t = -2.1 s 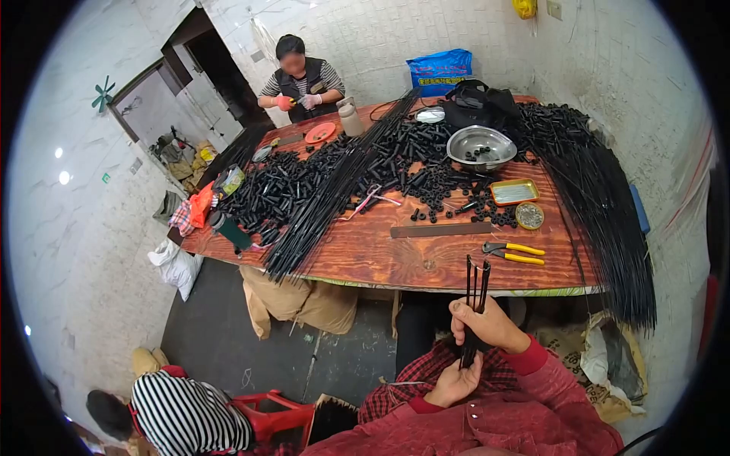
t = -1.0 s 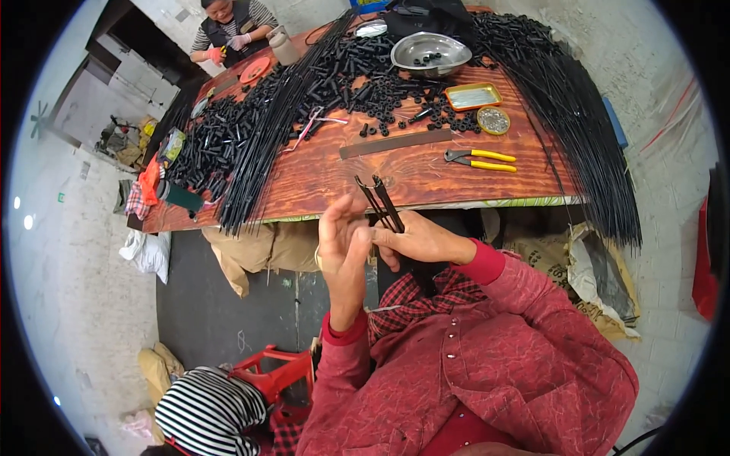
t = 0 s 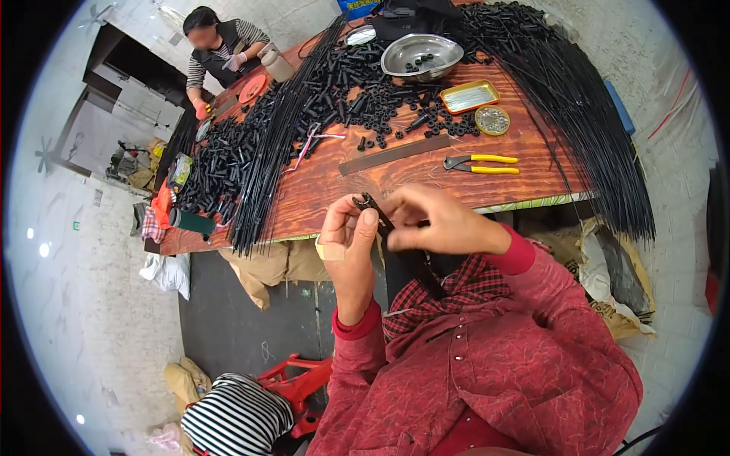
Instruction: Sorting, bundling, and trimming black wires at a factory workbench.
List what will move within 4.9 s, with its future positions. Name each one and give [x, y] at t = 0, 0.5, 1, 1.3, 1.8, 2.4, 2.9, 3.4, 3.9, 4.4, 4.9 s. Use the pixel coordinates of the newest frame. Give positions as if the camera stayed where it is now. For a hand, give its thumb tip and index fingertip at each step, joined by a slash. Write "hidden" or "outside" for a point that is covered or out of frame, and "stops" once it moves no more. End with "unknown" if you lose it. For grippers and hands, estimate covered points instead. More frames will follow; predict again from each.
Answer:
bundle of black wire ribs: [394, 242] [410, 242] [420, 240] [421, 243] [424, 246] [428, 245] [435, 245] [430, 246] [420, 251] [415, 244] [416, 245]
left hand: [370, 211]/[362, 198] [378, 208]/[375, 196] [379, 208]/[375, 197] [397, 208]/[359, 180] [395, 207]/[367, 188] [406, 213]/[377, 191] [419, 209]/[388, 176] [410, 214]/[389, 196] [395, 214]/[373, 200] [394, 205]/[373, 177] [397, 210]/[382, 191]
right hand: [392, 241]/[387, 210] [388, 194]/[366, 189] [401, 193]/[382, 197] [385, 201]/[379, 198] [393, 177]/[374, 182] [417, 172]/[404, 192] [421, 197]/[408, 196] [409, 199]/[397, 203] [398, 221]/[388, 206] [400, 216]/[397, 204] [399, 221]/[394, 213]

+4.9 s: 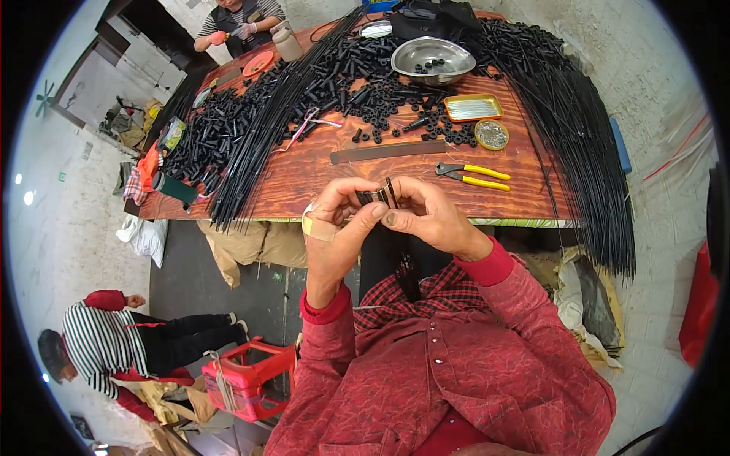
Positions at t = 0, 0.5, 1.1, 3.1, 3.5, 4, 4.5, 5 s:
bundle of black wire ribs: [397, 245] [398, 247] [396, 245] [417, 207] [428, 197] [424, 190] [419, 186] [421, 182]
left hand: [382, 207]/[371, 185] [385, 212]/[372, 189] [377, 205]/[364, 179] [404, 130]/[404, 127] [421, 130]/[420, 124] [415, 132]/[416, 121] [370, 125]/[380, 119] [397, 138]/[394, 131]
right hand: [383, 218]/[379, 209] [383, 220]/[381, 210] [380, 218]/[375, 208] [413, 205]/[411, 200] [422, 195]/[419, 192] [421, 189]/[421, 190] [421, 181]/[415, 181] [422, 180]/[418, 183]

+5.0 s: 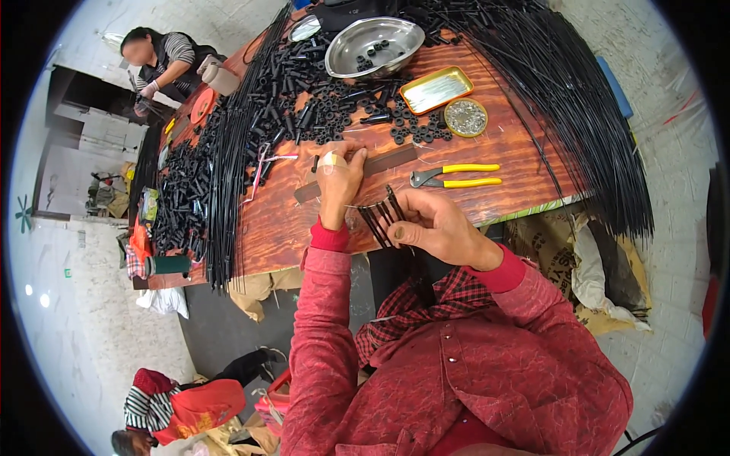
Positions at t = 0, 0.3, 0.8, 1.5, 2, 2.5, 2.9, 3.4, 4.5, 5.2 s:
bundle of black wire ribs: [390, 228] [398, 221] [400, 219] [397, 220] [380, 233] [364, 245] [332, 249] [330, 236] [368, 215] [383, 209]
steel bowl: [374, 48] [374, 48] [374, 48] [374, 48] [374, 48] [374, 48] [374, 48] [374, 48] [374, 47] [326, 110]
black plastic tube sleeve: hidden hidden hidden [295, 123] [322, 164] [305, 191] [283, 197] [277, 185] hidden hidden
left hand: [360, 151]/[355, 144] [341, 144]/[341, 138] [317, 136]/[317, 127] [294, 128]/[293, 120] [313, 176]/[329, 154] [303, 203]/[317, 184] [281, 206]/[288, 192] [281, 180]/[284, 175] [351, 92]/[347, 71] [318, 158]/[315, 153]
right hand: [389, 231]/[389, 225] [394, 225]/[391, 220] [398, 221]/[396, 213] [393, 219]/[391, 214] [378, 231]/[373, 220] [359, 242]/[369, 238] [326, 246]/[335, 243] [322, 238]/[327, 233] [356, 211]/[357, 205] [378, 198]/[371, 188]

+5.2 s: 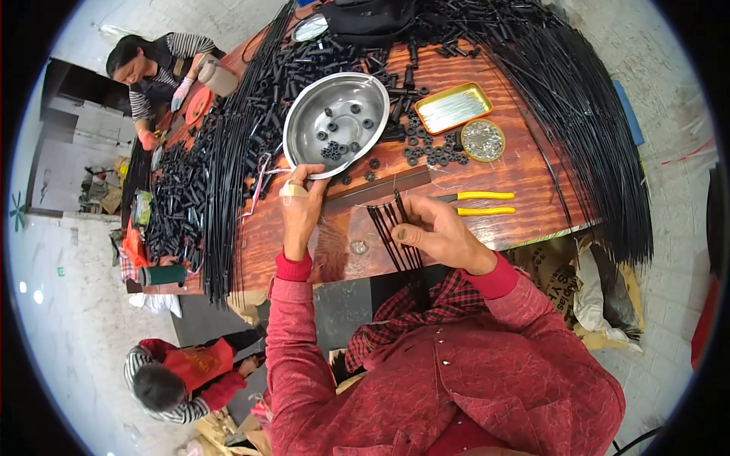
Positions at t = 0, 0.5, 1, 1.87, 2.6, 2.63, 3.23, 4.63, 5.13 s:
bundle of black wire ribs: [399, 242] [392, 243] [401, 245] [367, 267] [359, 268] [359, 267] [359, 265] [363, 271] [363, 277]
round black notched cap: hidden hidden [331, 147] [322, 218] [323, 228] [323, 227] [326, 235] [331, 243] [331, 250]
left hand: [325, 173]/[322, 167] [323, 151]/[323, 139] [324, 154]/[330, 138] [306, 226]/[316, 201] [308, 231]/[320, 206] [309, 231]/[320, 204] [309, 239]/[316, 208] [323, 261]/[326, 227] [332, 263]/[323, 235]
right hand: [396, 232]/[386, 217] [386, 234]/[379, 217] [396, 228]/[389, 214] [358, 261]/[351, 243] [350, 266]/[349, 252] [350, 266]/[348, 252] [354, 266]/[345, 244] [354, 268]/[346, 255] [358, 272]/[348, 263]

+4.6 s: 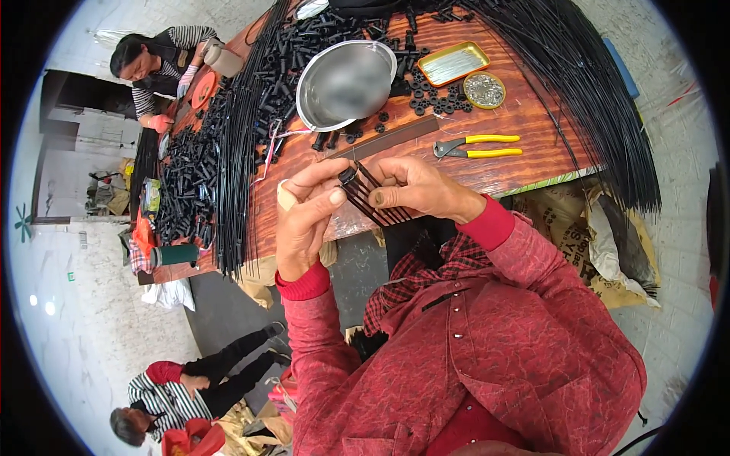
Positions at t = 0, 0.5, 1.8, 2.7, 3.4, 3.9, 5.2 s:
bundle of black wire ribs: [380, 203] [381, 209] [376, 207] [368, 235] [372, 241] [360, 250] [369, 236]
round black notched cap: [347, 176] [347, 182] [340, 176] [318, 205] [312, 208] [311, 222] [324, 194]
left hand: [339, 193]/[341, 161] [348, 196]/[339, 169] [345, 188]/[332, 162] [322, 222]/[309, 186] [325, 216]/[304, 186] [330, 225]/[308, 194] [332, 200]/[338, 182]
right hand: [371, 198]/[362, 191] [376, 200]/[365, 198] [363, 197]/[366, 191] [347, 221]/[363, 224] [340, 224]/[362, 222] [337, 232]/[359, 226] [385, 204]/[378, 197]

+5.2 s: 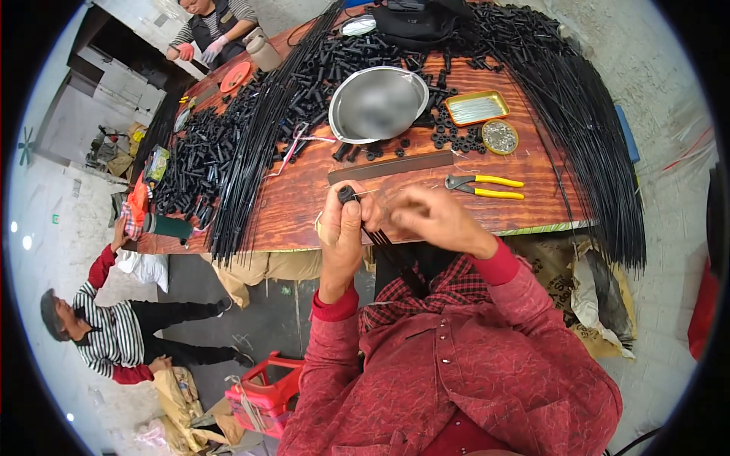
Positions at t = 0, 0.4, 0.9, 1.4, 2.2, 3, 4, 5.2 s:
bundle of black wire ribs: [380, 242] [390, 239] [401, 243] [398, 242] [400, 248] [403, 254] [399, 251] [409, 251]
yellow-handled cutting pliers: [482, 186] [482, 186] [482, 186] [482, 186] [468, 197] [440, 201] [443, 207] [451, 209]
round black notched cap: [347, 195] [356, 189] [361, 182] [362, 187] [370, 190] [376, 198] [373, 202] [388, 198]
left hand: [354, 201]/[361, 188] [369, 191]/[367, 175] [373, 187]/[365, 170] [370, 191]/[374, 178] [380, 193]/[390, 169] [388, 204]/[398, 181] [386, 214]/[394, 180] [397, 212]/[404, 174]
right hand: [397, 219]/[391, 212] [388, 205]/[385, 191] [385, 184]/[394, 174] [414, 194]/[417, 189] [469, 211]/[478, 225] [456, 225]/[469, 207] [467, 245]/[459, 248] [473, 231]/[472, 214]

